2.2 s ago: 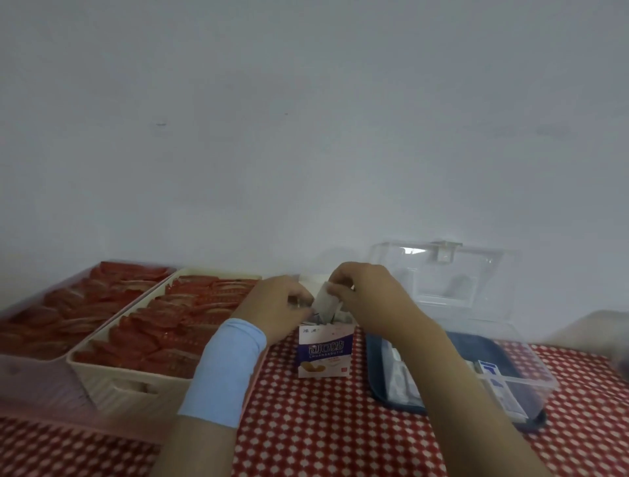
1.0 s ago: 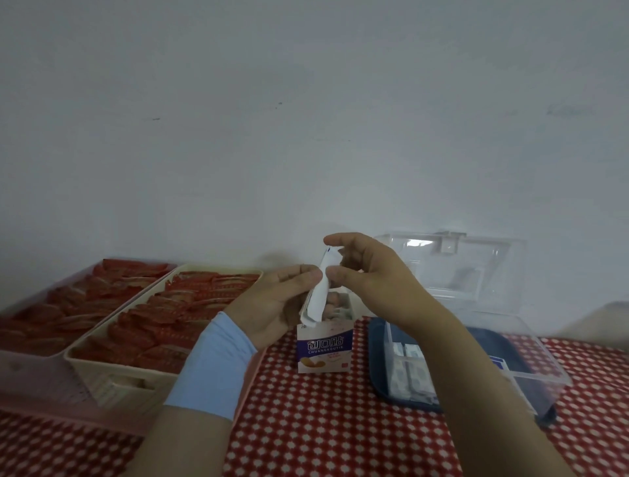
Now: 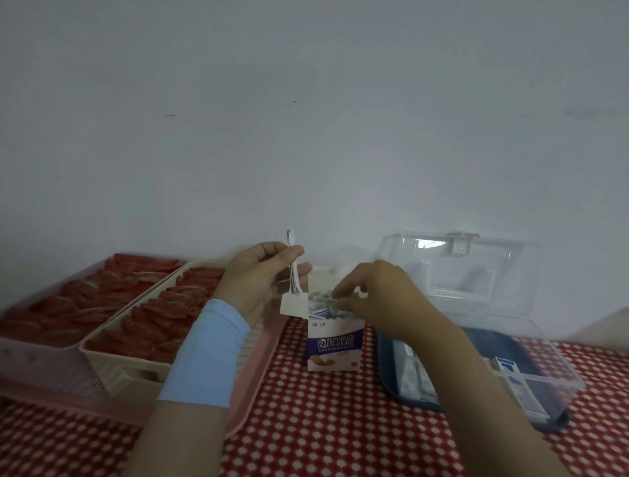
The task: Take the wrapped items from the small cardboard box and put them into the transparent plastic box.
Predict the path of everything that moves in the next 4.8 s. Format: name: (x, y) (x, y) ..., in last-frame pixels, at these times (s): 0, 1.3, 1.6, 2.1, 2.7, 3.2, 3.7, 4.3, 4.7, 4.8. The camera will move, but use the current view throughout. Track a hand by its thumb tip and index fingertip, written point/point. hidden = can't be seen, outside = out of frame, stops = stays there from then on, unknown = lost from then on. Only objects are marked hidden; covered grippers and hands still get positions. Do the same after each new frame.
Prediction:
stack of white and blue wrapped bandages: (294, 263) (343, 270) (358, 275) (438, 310) (473, 366) (464, 379) (464, 380) (465, 381) hidden hidden
left hand: (302, 250)/(296, 254) (337, 255)/(353, 260) (351, 264)/(368, 273) (415, 289)/(424, 290) (457, 378)/(415, 368) (452, 380)/(409, 380) (457, 379)/(423, 378) (325, 272)/(339, 276) (310, 294)/(319, 282) (308, 293)/(317, 279)
right hand: (331, 298)/(328, 295) (331, 290)/(342, 275) (333, 317)/(361, 290) (423, 279)/(420, 283) (461, 334)/(463, 334) (444, 349)/(455, 351) (458, 344)/(463, 339) (395, 268)/(385, 272) (334, 286)/(325, 276) (327, 290)/(319, 282)

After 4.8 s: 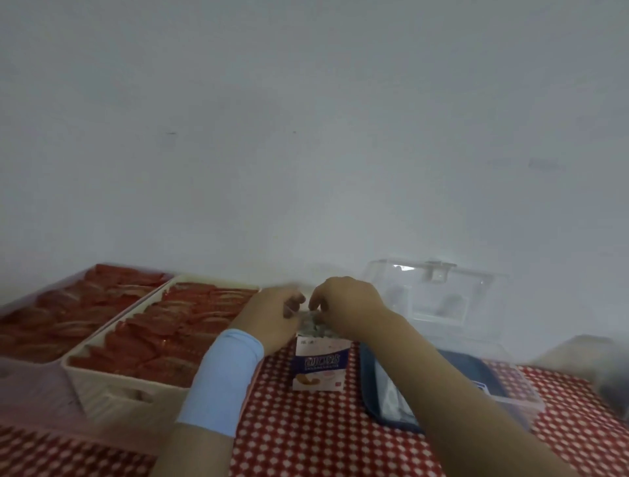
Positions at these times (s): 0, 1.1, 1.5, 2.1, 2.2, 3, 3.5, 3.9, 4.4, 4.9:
stack of pale wrapped bandages: hidden (313, 305) (311, 301) (312, 286) (313, 292) (323, 296) (315, 301) (316, 299) (295, 276) (287, 280)
left hand: (297, 313)/(306, 300) (302, 294)/(303, 299) (293, 283)/(292, 288) (286, 272)/(289, 272) (300, 276)/(300, 277) (320, 279)/(340, 281) (326, 277)/(339, 283) (323, 281)/(337, 283) (309, 269)/(308, 272) (290, 265)/(295, 267)
right hand: (314, 311)/(307, 303) (328, 304)/(325, 300) (327, 297)/(326, 303) (340, 267)/(338, 271) (331, 273)/(329, 278) (322, 273)/(322, 254) (313, 280)/(319, 248) (317, 277)/(325, 249) (304, 286)/(305, 289) (348, 256)/(346, 249)

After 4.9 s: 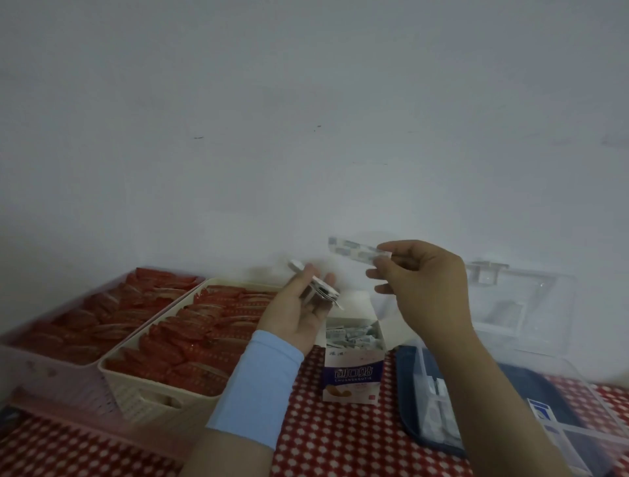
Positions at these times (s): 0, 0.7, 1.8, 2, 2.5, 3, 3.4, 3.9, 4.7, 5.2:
stack of pale wrapped bandages: (316, 283) (339, 286) (325, 285) (325, 284) (329, 281) (311, 284) (329, 277) (349, 288) (365, 313) (438, 316)
left hand: (318, 267)/(324, 270) (341, 269)/(351, 277) (324, 262)/(337, 272) (321, 255)/(339, 269) (327, 258)/(342, 266) (310, 265)/(319, 268) (323, 258)/(345, 260) (349, 273)/(369, 275) (370, 303)/(380, 305) (420, 329)/(423, 326)
right hand: (381, 257)/(378, 250) (348, 279)/(351, 261) (335, 289)/(332, 291) (320, 323)/(330, 295) (330, 310)/(344, 292) (370, 249)/(369, 258) (336, 288)/(341, 294) (332, 331)/(351, 290) (375, 300)/(364, 282) (455, 295)/(449, 301)

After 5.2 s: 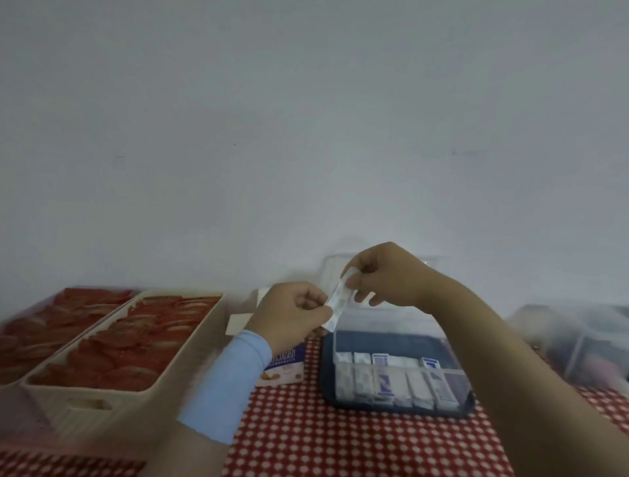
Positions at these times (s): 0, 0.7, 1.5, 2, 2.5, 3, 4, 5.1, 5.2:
stack of pale wrapped bandages: (339, 299) (406, 361) (407, 382) (413, 379) (415, 380) (417, 381) hidden hidden hidden
left hand: (326, 312)/(328, 309) (392, 403)/(377, 384) (400, 392)/(379, 388) (405, 386)/(385, 383) (417, 408)/(416, 381) (418, 407)/(422, 375) (263, 318)/(272, 313) (277, 311)/(273, 318) (280, 313)/(276, 319)
right hand: (352, 281)/(347, 286) (407, 340)/(407, 340) (401, 353)/(411, 348) (412, 339)/(408, 342) (423, 351)/(415, 346) (424, 356)/(417, 351) (284, 319)/(280, 320) (298, 305)/(294, 296) (297, 299)/(294, 299)

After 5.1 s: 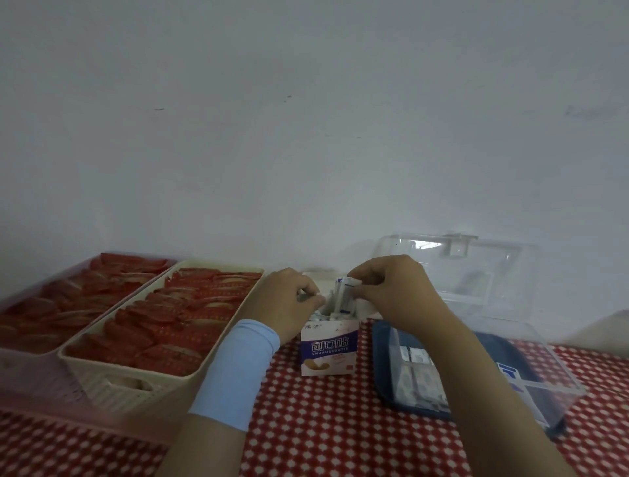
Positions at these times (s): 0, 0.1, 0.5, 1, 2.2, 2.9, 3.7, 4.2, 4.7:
stack of white and blue wrapped bandages: (344, 297) (343, 296) (343, 278) (337, 286) (439, 309) (534, 364) (512, 396) (519, 393) (531, 397)
left hand: (326, 294)/(322, 301) (330, 296)/(325, 302) (334, 262)/(339, 272) (337, 266)/(351, 272) (423, 300)/(425, 303) (524, 419)/(470, 387) (512, 413)/(503, 391) (518, 408)/(500, 375) (476, 335)/(470, 319)
right hand: (350, 289)/(347, 278) (351, 282)/(348, 282) (359, 257)/(351, 249) (336, 266)/(346, 257) (436, 283)/(433, 287) (518, 333)/(518, 335) (488, 349)/(487, 345) (509, 349)/(492, 347) (505, 295)/(472, 298)

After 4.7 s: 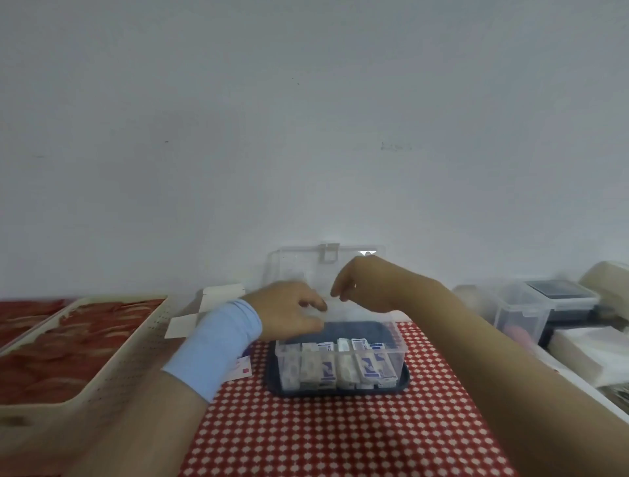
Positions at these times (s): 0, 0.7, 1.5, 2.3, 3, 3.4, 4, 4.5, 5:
stack of white wrapped bandages: hidden hidden (226, 318) (217, 303) (208, 293) (213, 294) (244, 311) (333, 296) (384, 335)
left hand: (324, 321)/(329, 310) (210, 317)/(220, 307) (222, 314)/(215, 320) (209, 280)/(241, 288) (212, 276)/(232, 279) (216, 278)/(238, 280) (248, 294)/(262, 297) (327, 299)/(325, 299) (385, 389)/(364, 368)
right hand: (354, 287)/(334, 293) (229, 314)/(223, 310) (233, 308)/(230, 308) (226, 280)/(216, 277) (194, 327)/(215, 293) (194, 332)/(203, 281) (260, 289)/(256, 292) (342, 275)/(340, 279) (385, 311)/(381, 309)

